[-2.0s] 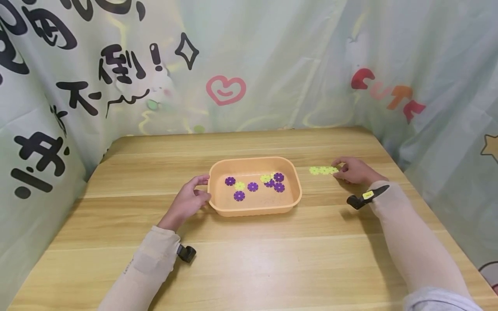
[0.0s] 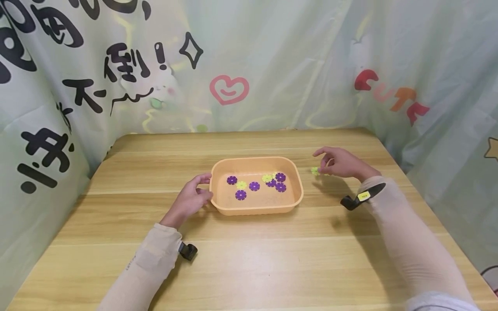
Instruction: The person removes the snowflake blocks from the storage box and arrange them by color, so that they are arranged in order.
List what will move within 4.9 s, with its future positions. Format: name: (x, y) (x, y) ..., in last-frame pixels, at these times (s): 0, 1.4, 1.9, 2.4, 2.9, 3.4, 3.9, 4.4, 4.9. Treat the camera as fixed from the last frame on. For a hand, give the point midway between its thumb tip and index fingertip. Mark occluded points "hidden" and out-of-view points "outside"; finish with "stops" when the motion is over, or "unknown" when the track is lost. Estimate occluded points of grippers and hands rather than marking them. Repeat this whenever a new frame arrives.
right hand: (321, 165) (274, 164) (260, 172) (251, 179) (246, 186) (246, 188) (247, 187) (246, 189) (250, 188)

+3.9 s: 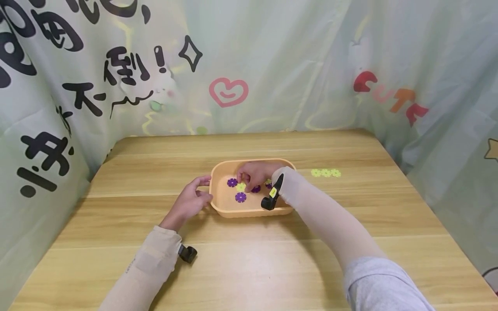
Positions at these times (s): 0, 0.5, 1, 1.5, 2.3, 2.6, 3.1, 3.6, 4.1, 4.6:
yellow snowflake block: (241, 187) (241, 188) (244, 189) (248, 180) (260, 174) (265, 171) (277, 165) (292, 160) (310, 162) (327, 166)
right hand: (247, 189) (246, 191) (250, 190) (249, 188) (261, 178) (266, 174) (278, 168) (295, 163) (314, 164) (331, 167)

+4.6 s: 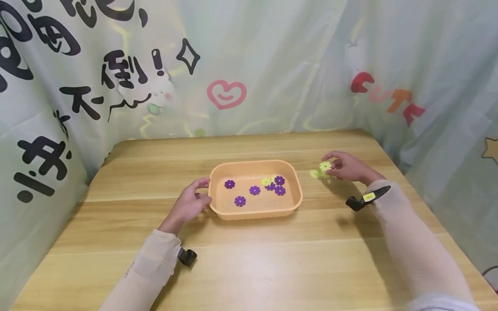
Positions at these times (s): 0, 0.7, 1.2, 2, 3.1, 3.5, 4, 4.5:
yellow snowflake block: (325, 167) (339, 169) (344, 171) (346, 173) (344, 174) hidden hidden hidden
right hand: (329, 168) (343, 170) (348, 172) (350, 174) (348, 175) (343, 171) (335, 168) (326, 163)

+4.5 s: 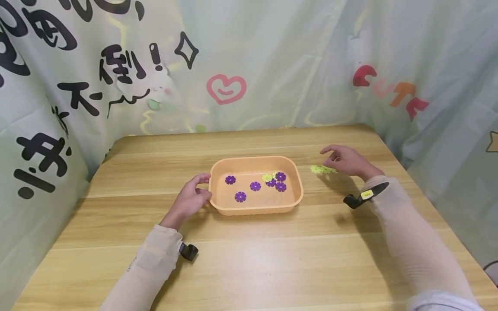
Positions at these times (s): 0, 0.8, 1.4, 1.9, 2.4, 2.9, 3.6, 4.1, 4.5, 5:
right hand: (327, 159) (305, 155) (289, 157) (277, 160) (270, 169) (268, 177) (271, 183) (271, 183) (269, 178) (267, 172)

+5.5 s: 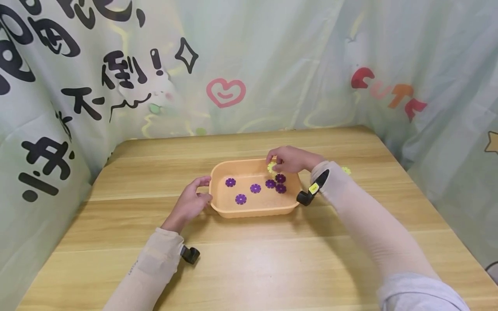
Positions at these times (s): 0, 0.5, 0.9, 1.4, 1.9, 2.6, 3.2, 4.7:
yellow snowflake block: (272, 167) (282, 160) (291, 156) (306, 157) (320, 160) (342, 162) (354, 165) (355, 169)
right hand: (274, 167) (283, 162) (294, 158) (310, 159) (325, 161) (347, 162) (359, 165) (360, 170)

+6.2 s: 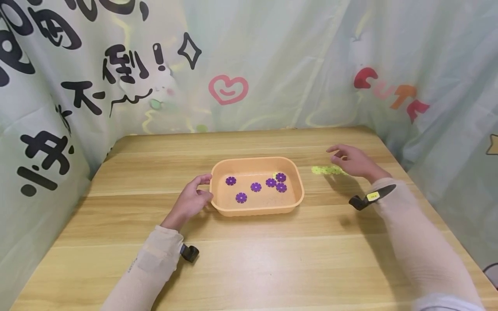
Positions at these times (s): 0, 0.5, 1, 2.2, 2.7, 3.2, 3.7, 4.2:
yellow snowflake block: (275, 176) (275, 176) (275, 176) (275, 176) (275, 176) (275, 176) (264, 179) (264, 180)
purple snowflake block: (281, 177) (281, 177) (281, 177) (281, 182) (265, 179) (274, 181) hidden hidden
right hand: (334, 155) (314, 154) (293, 152) (276, 173) (262, 176) (271, 175) (267, 181) (266, 183)

